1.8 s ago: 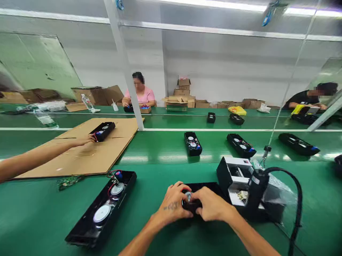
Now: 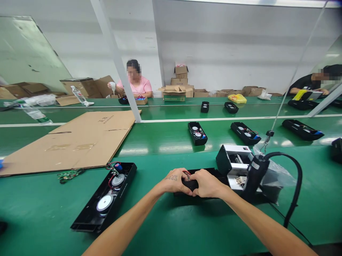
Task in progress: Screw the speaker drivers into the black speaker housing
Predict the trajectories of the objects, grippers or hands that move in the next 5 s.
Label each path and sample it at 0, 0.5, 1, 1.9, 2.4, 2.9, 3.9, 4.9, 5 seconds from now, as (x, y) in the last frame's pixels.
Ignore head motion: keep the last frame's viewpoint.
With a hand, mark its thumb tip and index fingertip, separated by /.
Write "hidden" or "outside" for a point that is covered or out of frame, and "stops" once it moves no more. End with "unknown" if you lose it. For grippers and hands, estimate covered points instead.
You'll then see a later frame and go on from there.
black speaker housing with two drivers: (199, 184) (198, 184) (198, 183) (197, 184) (197, 185) (197, 184) (196, 183) (201, 194) (201, 194)
left hand: (193, 196)/(184, 188) (191, 195)/(182, 187) (193, 194)/(181, 186) (193, 194)/(183, 186) (193, 192)/(181, 182) (193, 196)/(179, 183) (192, 189)/(181, 178) (190, 211)/(190, 206) (190, 211)/(190, 208)
right hand: (194, 195)/(189, 188) (195, 198)/(193, 190) (193, 193)/(188, 188) (192, 194)/(194, 189) (191, 193)/(191, 186) (192, 196)/(195, 189) (190, 188)/(195, 183) (266, 182)/(284, 173) (256, 176)/(266, 166)

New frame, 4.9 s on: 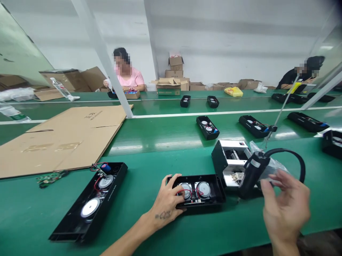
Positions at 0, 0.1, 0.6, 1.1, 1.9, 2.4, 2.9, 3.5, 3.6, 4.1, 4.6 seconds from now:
black speaker housing with two drivers: (196, 192) (196, 192) (196, 193) (195, 193) (197, 195) (195, 195) (195, 194) (197, 181) stops
black electric screwdriver: (253, 174) (257, 175) (295, 187) (276, 168) (232, 193) (210, 187) (203, 185) (283, 179) (280, 181) (272, 176) (272, 176)
left hand: (185, 210)/(185, 206) (185, 210)/(185, 207) (185, 207)/(183, 205) (184, 206)/(182, 205) (189, 209)/(190, 204) (191, 207)/(193, 203) (190, 205)/(192, 205) (188, 194)/(178, 182) stops
right hand: (264, 181)/(282, 170) (253, 173)/(263, 162) (264, 175)/(276, 173) (248, 164)/(258, 164) (199, 194)/(204, 189) (185, 188)/(190, 185) (179, 190)/(186, 192) (260, 166)/(268, 168) (257, 174)/(271, 171) (206, 192)/(199, 180) (204, 191)/(197, 180)

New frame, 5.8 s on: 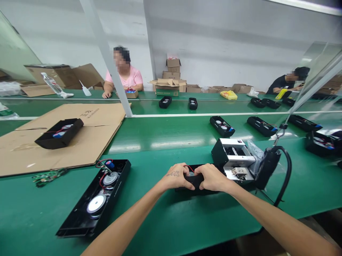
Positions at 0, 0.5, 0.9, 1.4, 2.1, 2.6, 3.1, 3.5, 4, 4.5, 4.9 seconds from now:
black speaker housing with two drivers: (199, 178) (195, 190) (195, 190) (194, 192) (196, 186) stops
black electric screwdriver: (267, 169) (267, 169) (267, 169) (297, 180) (265, 161) (263, 182) (257, 181) (260, 178) (273, 183) (271, 187) (258, 183)
left hand: (194, 192)/(185, 183) (193, 201)/(201, 186) (192, 197)/(200, 194) (194, 199)/(197, 203) (195, 191)/(200, 193) (193, 194)/(197, 200) (194, 193)/(198, 201) (197, 194)/(201, 191) (203, 194)/(206, 190) (204, 196)/(203, 191) (198, 193)/(201, 193)
right hand: (202, 190)/(198, 183) (203, 202)/(188, 196) (240, 190)/(247, 185) (271, 170)/(276, 174) (244, 161)/(249, 159) (230, 179)/(238, 167) (226, 178)/(232, 168) (231, 176)/(238, 164) (235, 179)/(244, 169) (233, 181)/(242, 168) (226, 179)/(235, 168)

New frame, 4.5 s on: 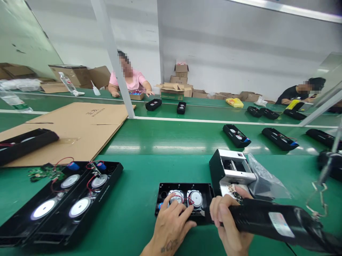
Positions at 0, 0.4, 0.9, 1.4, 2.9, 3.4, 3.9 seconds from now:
black speaker housing with two drivers: (185, 202) (186, 201) (185, 201) (184, 202) (187, 187) (188, 193) (184, 202)
black electric screwdriver: (268, 221) (253, 211) (242, 212) hidden (272, 197) stops
left hand: (194, 213)/(194, 208) (188, 209)/(191, 210) (190, 210)/(192, 209) (192, 210)/(192, 208) (172, 167)/(175, 169) (172, 182)/(176, 182) (170, 223)/(174, 196)
right hand: (224, 204)/(237, 190) (218, 200)/(229, 188) (210, 201)/(218, 192) unknown

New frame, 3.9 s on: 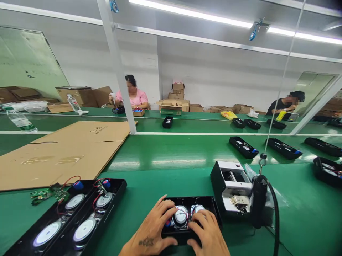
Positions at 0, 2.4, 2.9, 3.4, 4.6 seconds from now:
black speaker housing with two drivers: (190, 215) (177, 150) stops
black speaker housing with two drivers: (92, 219) hidden (172, 211) (178, 211) (181, 211)

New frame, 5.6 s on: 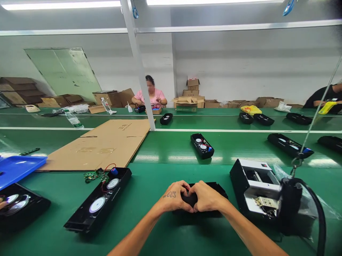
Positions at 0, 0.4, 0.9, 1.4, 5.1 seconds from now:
black speaker housing with two drivers: (202, 198) (203, 199) (199, 209) (199, 208) hidden
black electric screwdriver: (290, 206) (290, 206) (290, 206) (328, 214) (316, 202)
left hand: (193, 215)/(184, 203) (193, 216)/(186, 206) (184, 221)/(188, 220) (186, 218)/(188, 219) unknown
right hand: (197, 212)/(193, 206) (198, 213)/(188, 207) (277, 206)/(310, 199) (296, 202)/(303, 202) (277, 187)/(283, 192)

